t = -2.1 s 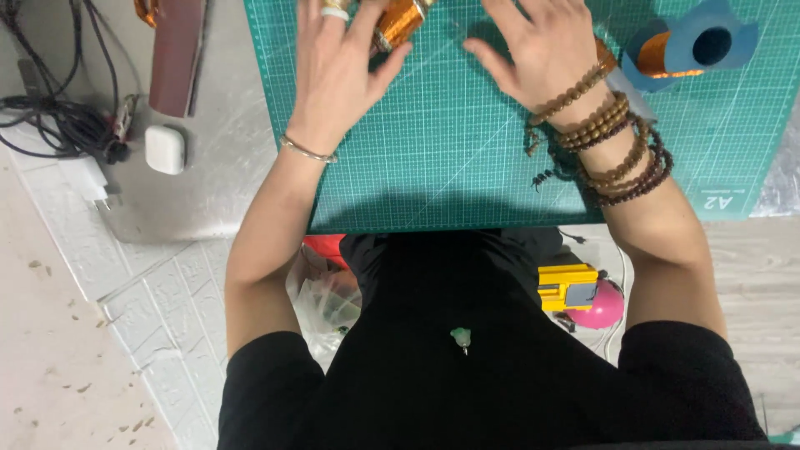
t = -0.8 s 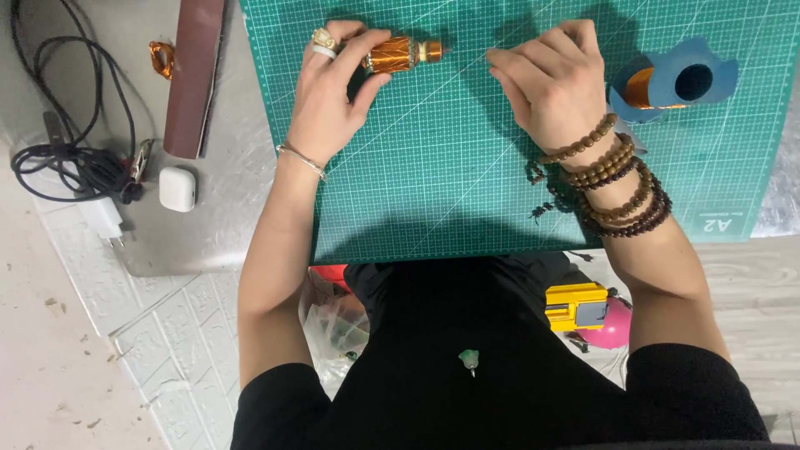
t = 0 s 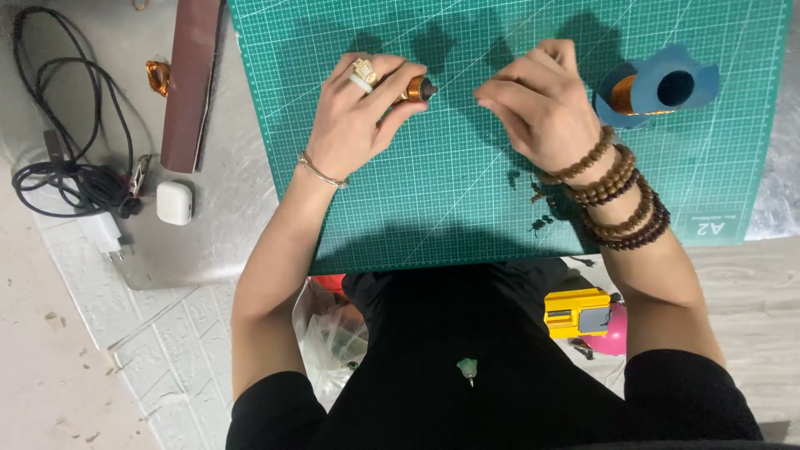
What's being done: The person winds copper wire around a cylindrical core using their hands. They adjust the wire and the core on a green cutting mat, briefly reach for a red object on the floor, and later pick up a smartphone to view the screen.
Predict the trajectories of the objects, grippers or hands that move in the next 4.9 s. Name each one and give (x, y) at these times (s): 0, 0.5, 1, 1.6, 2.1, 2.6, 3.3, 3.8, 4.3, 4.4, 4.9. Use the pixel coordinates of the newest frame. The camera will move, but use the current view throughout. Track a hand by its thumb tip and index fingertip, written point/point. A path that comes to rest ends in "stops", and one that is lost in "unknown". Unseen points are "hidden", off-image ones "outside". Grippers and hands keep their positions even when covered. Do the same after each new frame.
copper-wound motor rotor: (390, 90) (400, 95) (400, 93) (402, 94) (407, 98) (410, 102) (413, 111) (420, 123) (421, 119) stops
left hand: (426, 103)/(422, 72) (433, 104)/(429, 75) (435, 104)/(429, 75) (438, 103)/(432, 79) (443, 111)/(439, 82) (444, 116)/(441, 86) (449, 121)/(445, 88) (455, 128)/(447, 90) stops
right hand: (483, 97)/(478, 98) (487, 100)/(486, 91) (491, 98)/(491, 91) (486, 95)/(484, 94) (484, 90)/(479, 94) (486, 102)/(486, 103) (466, 113)/(470, 106) (466, 113)/(471, 96) (488, 94)/(477, 88) stops

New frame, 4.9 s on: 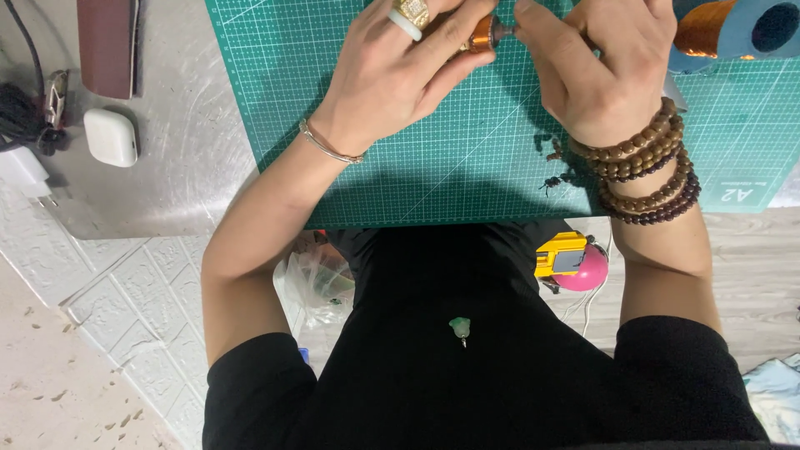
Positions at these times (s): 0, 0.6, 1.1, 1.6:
copper-wound motor rotor: (450, 41) (449, 44) (448, 44) (447, 58)
left hand: (489, 47)/outside (493, 54)/outside (489, 52)/outside (498, 65)/(490, 5)
right hand: (536, 13)/(521, 5) (523, 34)/(518, 11) (537, 16)/(532, 21) (541, 27)/(535, 29)

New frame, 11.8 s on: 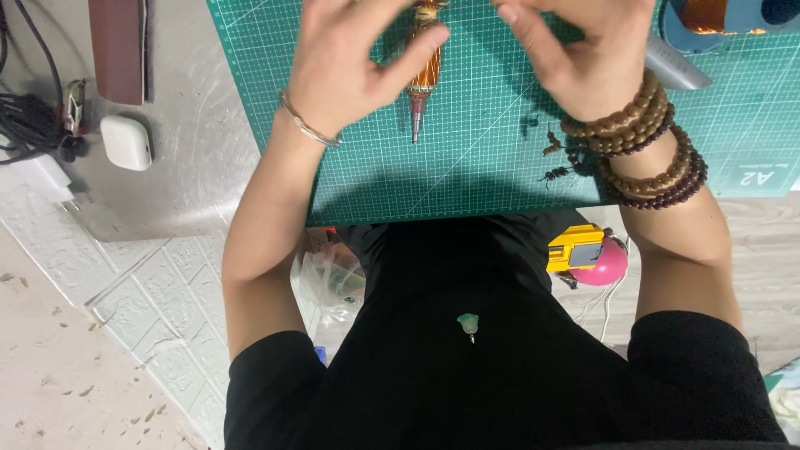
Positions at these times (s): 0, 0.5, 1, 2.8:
short thin copper wire: hidden (458, 20) outside outside
left hand: (448, 22)/outside (413, 2)/(416, 13) (462, 12)/outside (470, 21)/outside

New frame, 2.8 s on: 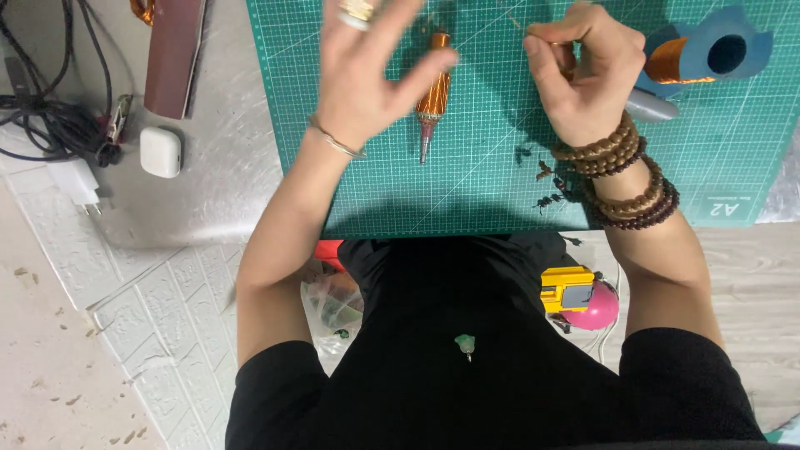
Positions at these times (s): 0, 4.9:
left hand: (473, 66)/outside outside

